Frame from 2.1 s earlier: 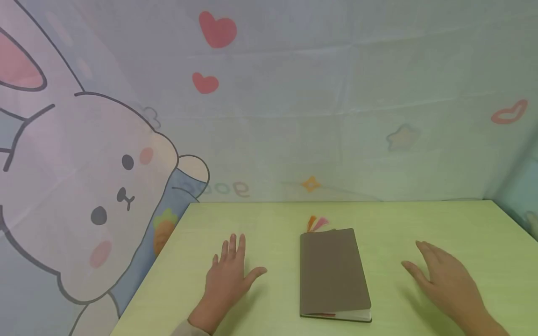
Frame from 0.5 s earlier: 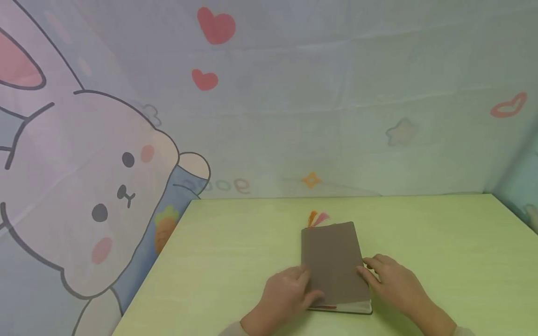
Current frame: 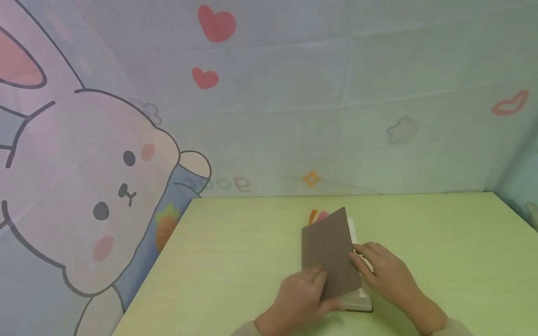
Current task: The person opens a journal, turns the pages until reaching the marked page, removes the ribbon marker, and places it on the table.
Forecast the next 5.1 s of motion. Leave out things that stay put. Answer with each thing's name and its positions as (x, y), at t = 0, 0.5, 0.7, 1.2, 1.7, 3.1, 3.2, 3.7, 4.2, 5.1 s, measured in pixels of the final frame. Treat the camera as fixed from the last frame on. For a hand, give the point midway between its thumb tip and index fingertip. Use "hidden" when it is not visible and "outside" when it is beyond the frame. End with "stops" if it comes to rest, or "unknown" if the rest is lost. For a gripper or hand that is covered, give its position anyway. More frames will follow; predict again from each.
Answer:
brown journal: (334, 261) (332, 261) (331, 262) (318, 265) (308, 263) (303, 266) (303, 266) (303, 266) (301, 266) (305, 261)
left hand: (327, 281) (318, 270) (310, 264) (278, 254) (265, 266) (255, 287) (255, 287) (257, 282) (258, 282) (251, 262)
right hand: (345, 248) (340, 250) (340, 258) (346, 277) (348, 280) (342, 280) (341, 278) (333, 266) (314, 257) (291, 280)

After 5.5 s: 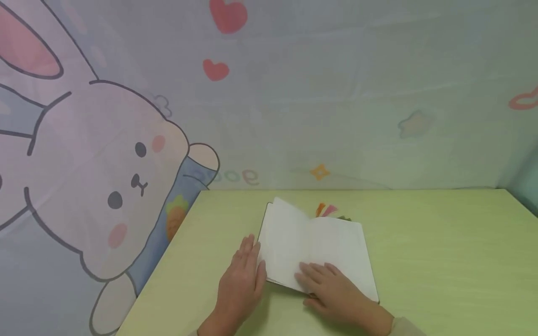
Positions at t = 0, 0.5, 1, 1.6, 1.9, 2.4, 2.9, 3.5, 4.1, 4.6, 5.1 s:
left hand: (260, 247) (267, 263) (267, 268) (267, 270) (268, 270) (268, 270) (268, 270) (268, 268) (267, 266) (264, 259) (277, 270)
right hand: (297, 279) (299, 283) (313, 275) (335, 271) (343, 269) (343, 271) (341, 268) (326, 258) (303, 251) (294, 279) (295, 287)

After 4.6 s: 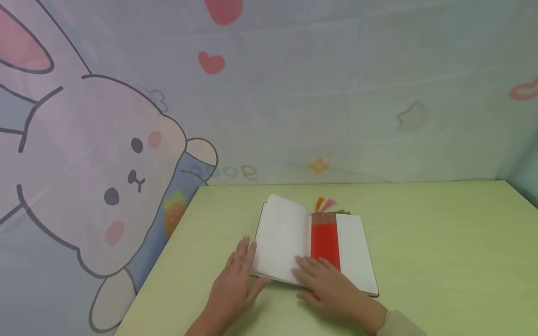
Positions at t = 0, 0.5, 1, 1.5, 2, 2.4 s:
left hand: (261, 255) (275, 267) (275, 273) (277, 277) unknown
right hand: (292, 275) (293, 283) (290, 284) (296, 269) (323, 240) (329, 238)

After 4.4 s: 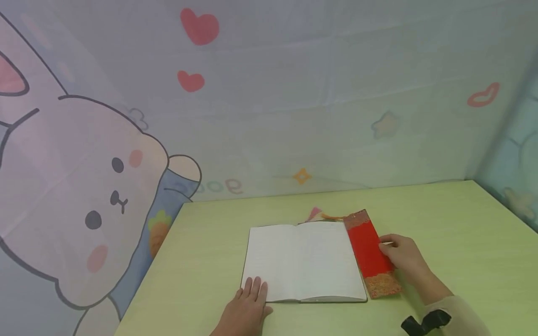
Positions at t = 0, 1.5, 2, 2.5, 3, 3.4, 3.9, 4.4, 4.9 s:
red bookmark with orange tassel: (371, 253) (395, 262) stops
right hand: (371, 239) (386, 240) (354, 260) (342, 271) (341, 263) (337, 257) (323, 249) (294, 264) (288, 295)

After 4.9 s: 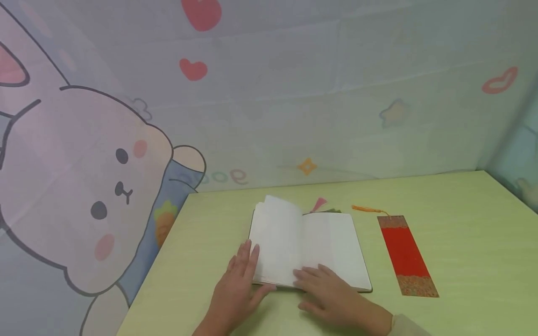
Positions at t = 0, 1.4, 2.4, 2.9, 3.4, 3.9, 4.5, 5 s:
right hand: (293, 285) (318, 268) (338, 259) (328, 252) (324, 236) (295, 250) (277, 286) (277, 292)

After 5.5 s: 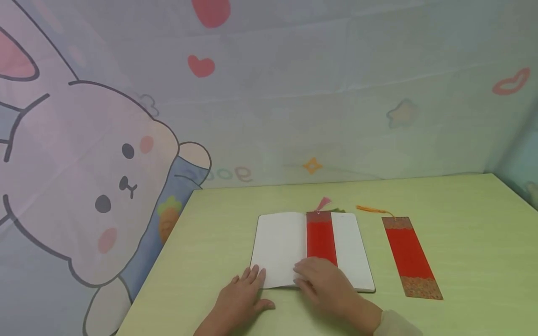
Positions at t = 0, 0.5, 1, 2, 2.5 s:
right hand: (292, 270) (313, 250) (326, 251) (326, 245) (332, 240)

